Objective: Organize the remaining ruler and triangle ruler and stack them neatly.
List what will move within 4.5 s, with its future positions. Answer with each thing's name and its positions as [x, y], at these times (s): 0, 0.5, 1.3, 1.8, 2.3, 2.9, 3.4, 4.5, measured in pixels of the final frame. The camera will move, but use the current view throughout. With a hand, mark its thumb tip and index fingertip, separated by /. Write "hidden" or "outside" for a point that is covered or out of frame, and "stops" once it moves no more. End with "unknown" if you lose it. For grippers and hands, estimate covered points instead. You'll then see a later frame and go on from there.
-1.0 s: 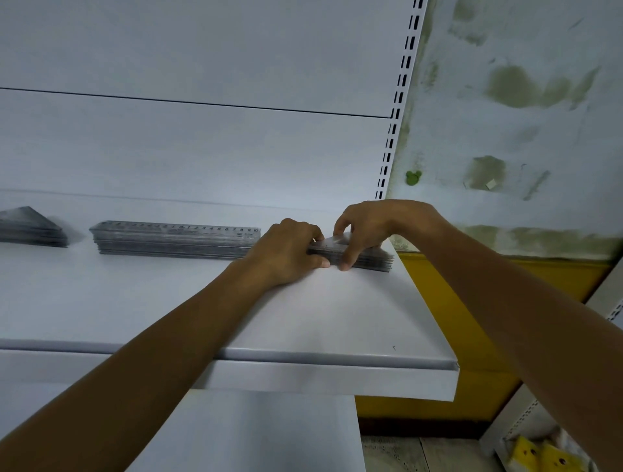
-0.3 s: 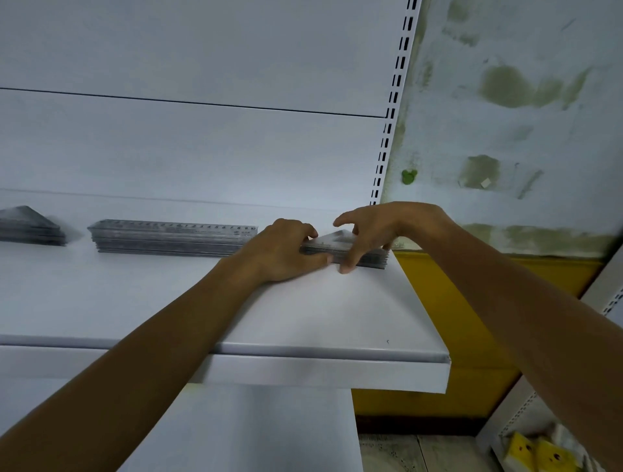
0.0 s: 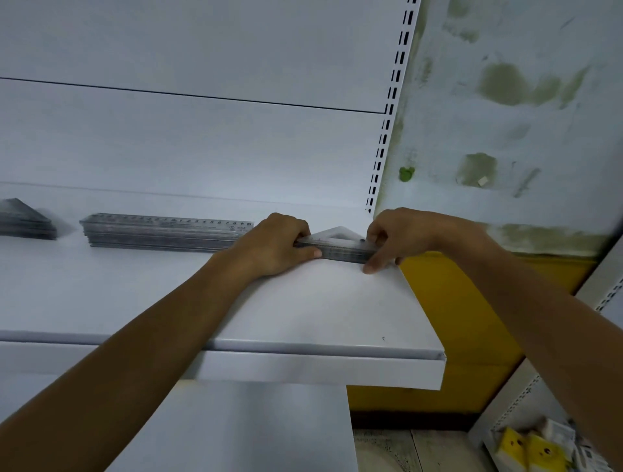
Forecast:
stack of clear triangle rulers: [337, 245] [340, 244] [340, 244] [338, 243] [336, 245] [339, 244] [340, 246] [318, 248]
left hand: [321, 250]/[307, 246] [300, 246]/[304, 240] [316, 238]/[302, 245] [319, 238]/[305, 246] [313, 246]/[307, 240] [314, 250]/[305, 242] [320, 243]/[305, 245] [65, 240]/[71, 234]
right hand: [361, 270]/[374, 256] [382, 264]/[386, 259] [359, 254]/[380, 261] [339, 260]/[342, 219] [323, 258]/[320, 234] [353, 262]/[361, 248] [355, 265]/[370, 255] [258, 252]/[244, 250]

